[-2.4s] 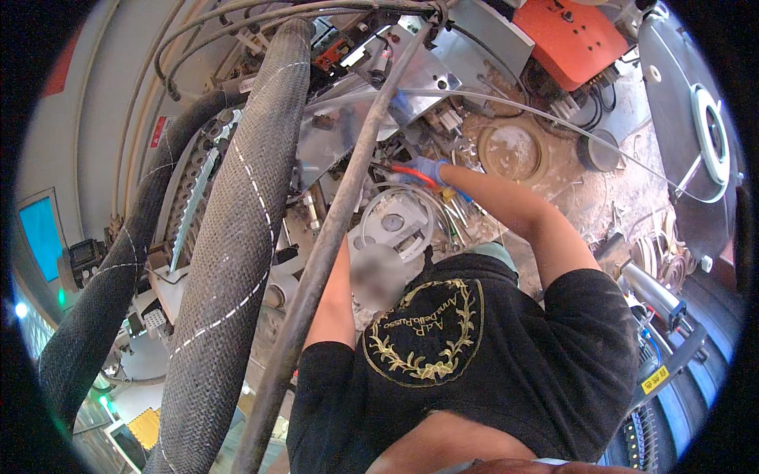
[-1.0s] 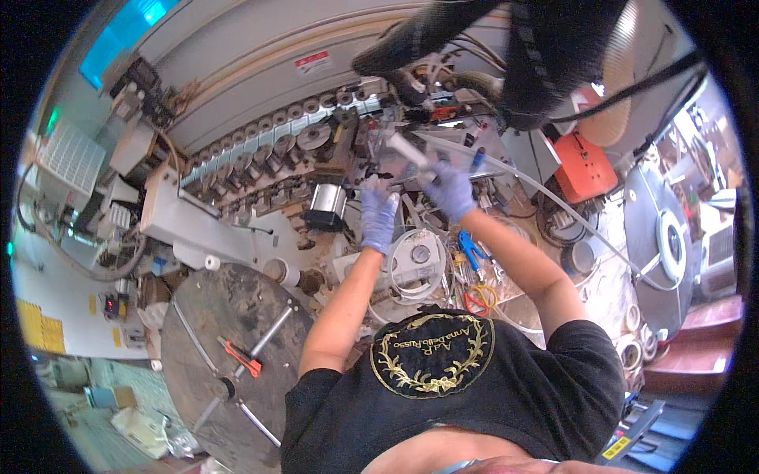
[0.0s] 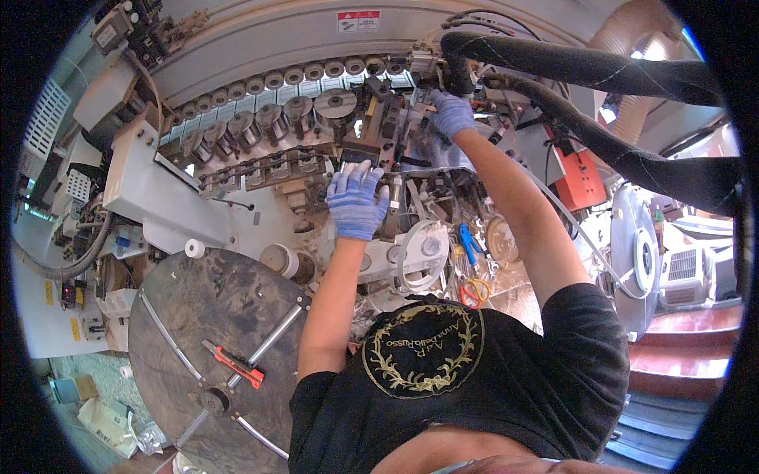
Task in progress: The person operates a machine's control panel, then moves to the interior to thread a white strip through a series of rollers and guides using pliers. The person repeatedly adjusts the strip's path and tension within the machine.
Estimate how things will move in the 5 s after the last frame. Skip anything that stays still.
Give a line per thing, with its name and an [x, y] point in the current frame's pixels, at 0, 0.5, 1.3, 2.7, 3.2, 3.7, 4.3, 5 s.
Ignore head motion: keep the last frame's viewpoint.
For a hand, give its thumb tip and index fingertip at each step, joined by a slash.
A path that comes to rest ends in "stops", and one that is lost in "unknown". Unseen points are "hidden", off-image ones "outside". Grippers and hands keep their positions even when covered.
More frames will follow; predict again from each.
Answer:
scissors with red and yellow handles: [472, 290] [472, 290] [472, 290] [472, 290] [472, 290] [465, 295] [456, 300] [475, 260]
short white strip: [428, 104] [427, 108] [426, 115] [465, 159] [442, 209] [417, 206] [413, 204] [401, 206]
left hand: [384, 187]/[378, 171] [385, 188]/[379, 174] [383, 189]/[380, 176] [398, 194]/[390, 176] [443, 221]/[443, 223] [417, 209]/[412, 215] [414, 208]/[410, 205] [403, 208]/[394, 207]
right hand: [436, 109]/[435, 98] [436, 103]/[440, 92] [437, 106]/[439, 97] [489, 177]/[475, 176] [451, 260]/[440, 259] [460, 284]/[462, 272] [454, 292]/[454, 290] [485, 240]/[473, 249]

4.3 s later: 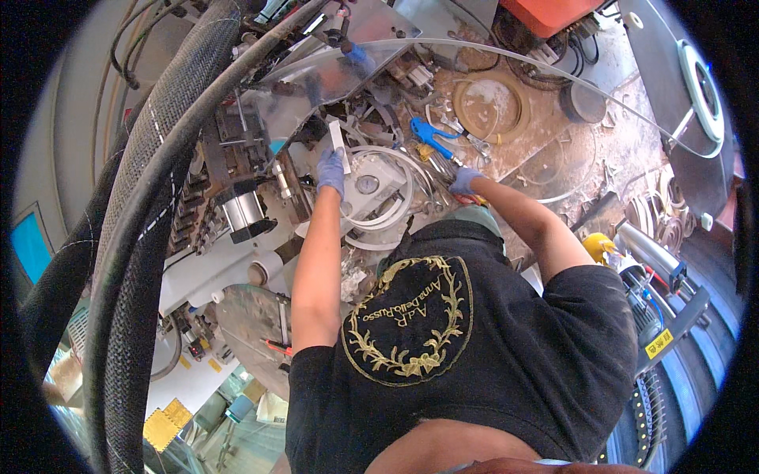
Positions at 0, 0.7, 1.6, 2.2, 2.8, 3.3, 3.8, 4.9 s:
scissors with red and yellow handles: [465, 194] [416, 181] [389, 167] [399, 175] [412, 150] [390, 129] [388, 143] [410, 130]
short white strip: [339, 142] [336, 146] [348, 145] [356, 162] [339, 153] [340, 136] [328, 137] [311, 198]
left hand: [340, 147]/[339, 144] [335, 151]/[334, 149] [350, 151]/[356, 149] [354, 162]/[363, 161] [333, 153]/[336, 154] [337, 140]/[341, 142] [328, 138]/[330, 141] [311, 200]/[310, 193]
right hand: [454, 190]/[458, 185] [415, 151]/[409, 168] [396, 183]/[381, 168] [401, 194]/[394, 189] [408, 166]/[399, 151] [365, 133]/[371, 144] [381, 149]/[379, 136] [392, 125]/[405, 144]

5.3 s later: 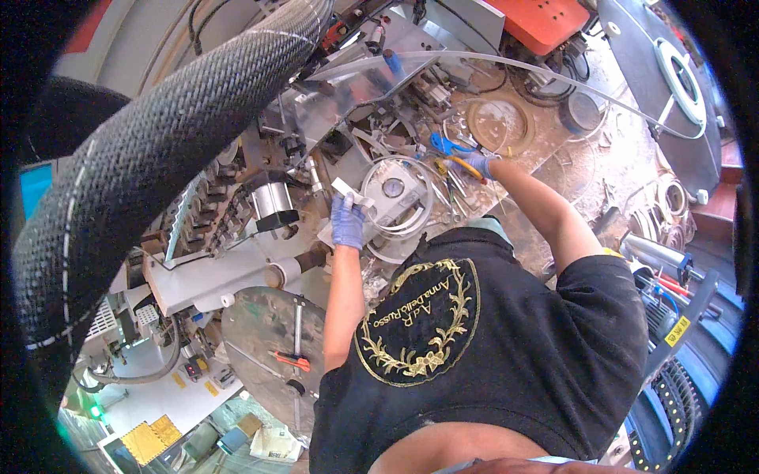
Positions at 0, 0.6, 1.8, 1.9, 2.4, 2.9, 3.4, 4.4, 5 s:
scissors with red and yellow handles: [463, 164] [480, 170] stops
short white strip: [349, 193] [361, 180] [303, 57] [309, 55] [329, 43] [315, 56] [327, 52] [294, 69] hidden
left hand: [347, 194]/[347, 190] [357, 183]/[355, 178] [286, 190]/[266, 183] [287, 188]/[268, 181] unknown
right hand: [443, 163]/[446, 165] [429, 171]/[430, 159] [307, 51]/[314, 46] [316, 50]/[320, 50] [331, 45]/[336, 37] [315, 50]/[320, 47] [331, 49]/[334, 41] [302, 72]/[295, 63] [315, 65]/[309, 64]

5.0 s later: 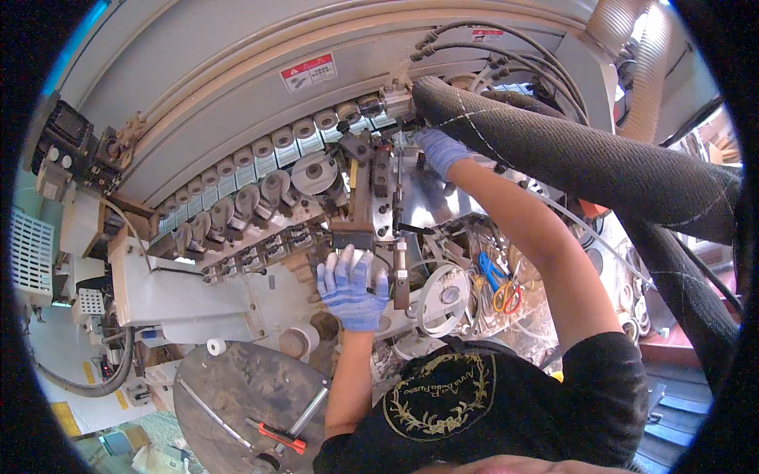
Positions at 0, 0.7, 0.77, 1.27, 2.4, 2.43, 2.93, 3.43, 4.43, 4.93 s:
short white strip: hidden hidden hidden hidden [414, 145] [413, 145] [408, 140] [432, 143] hidden hidden
left hand: [381, 270]/[369, 255] [381, 275]/[370, 261] [380, 274]/[369, 261] [381, 274]/[369, 267] [381, 274]/[372, 264] [381, 274]/[372, 264] [379, 272]/[371, 259] [377, 268]/[366, 253] [371, 259]/[359, 245] [370, 260]/[352, 243]
right hand: [427, 144]/[419, 138] [429, 144]/[427, 135] [430, 145]/[428, 135] [429, 147]/[427, 138] [422, 143]/[428, 138] [421, 143]/[427, 138] [419, 141]/[425, 136] [445, 153]/[447, 144] [455, 231]/[455, 224] [494, 291]/[495, 283]

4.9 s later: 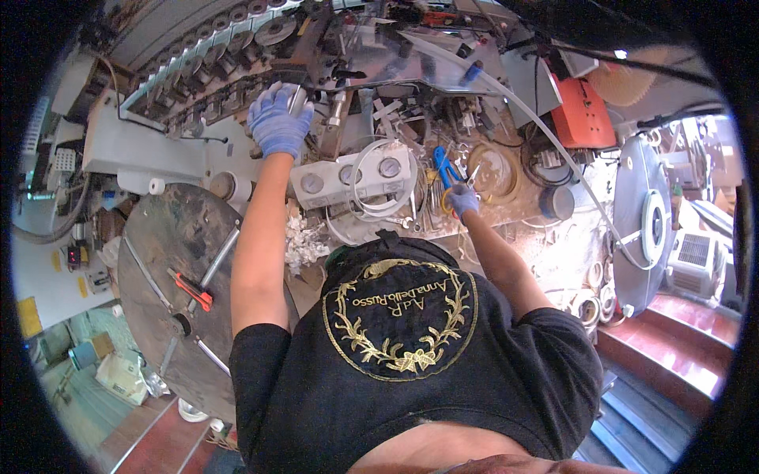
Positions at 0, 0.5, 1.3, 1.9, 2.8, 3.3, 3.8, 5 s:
scissors with red and yellow handles: [458, 197] [464, 196] [460, 194] [456, 213] [441, 135] [429, 128] [425, 130] [418, 131]
short gray strip: hidden hidden [414, 125] [383, 117] hidden hidden [366, 110] [382, 112]
left hand: [308, 105]/[293, 87] [365, 154]/[368, 131] [413, 136]/[403, 137] [377, 122]/[379, 124] [363, 107]/[364, 113] [370, 108]/[369, 115] [366, 114]/[363, 122] [379, 110]/[371, 118]
right hand: [449, 195]/[453, 188] [434, 190]/[440, 184] [443, 210]/[460, 201] [439, 220]/[453, 205] [420, 124]/[414, 136] [409, 114]/[402, 128] [403, 114]/[404, 132] [402, 119]/[403, 130]

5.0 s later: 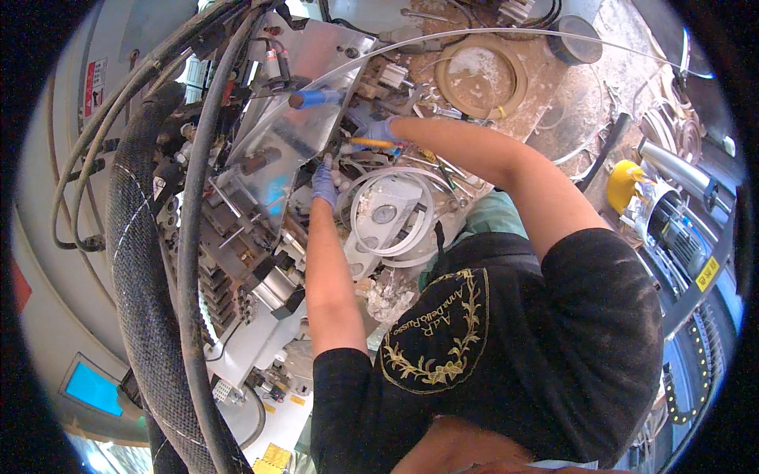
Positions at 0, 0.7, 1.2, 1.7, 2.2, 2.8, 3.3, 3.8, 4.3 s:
scissors with red and yellow handles: [369, 143] [371, 157] [461, 156] stops
short gray strip: [331, 149] [327, 161] [338, 165] [330, 192] [235, 189] [216, 158] [227, 144] [221, 149] [231, 163]
left hand: [327, 153]/[332, 165] [329, 160]/[334, 172] [349, 185]/[355, 179] [326, 211]/[334, 190] [300, 267]/[273, 266] [281, 284]/[261, 283] [282, 288]/[263, 286] [282, 290]/[262, 287] unknown
right hand: [346, 152]/[361, 144] [361, 165]/[362, 157] [456, 170]/[450, 149] [360, 232]/[337, 224] [252, 176]/[239, 164] [212, 154]/[210, 135] [219, 141]/[222, 122] [224, 137]/[210, 141] [219, 147]/[206, 152]

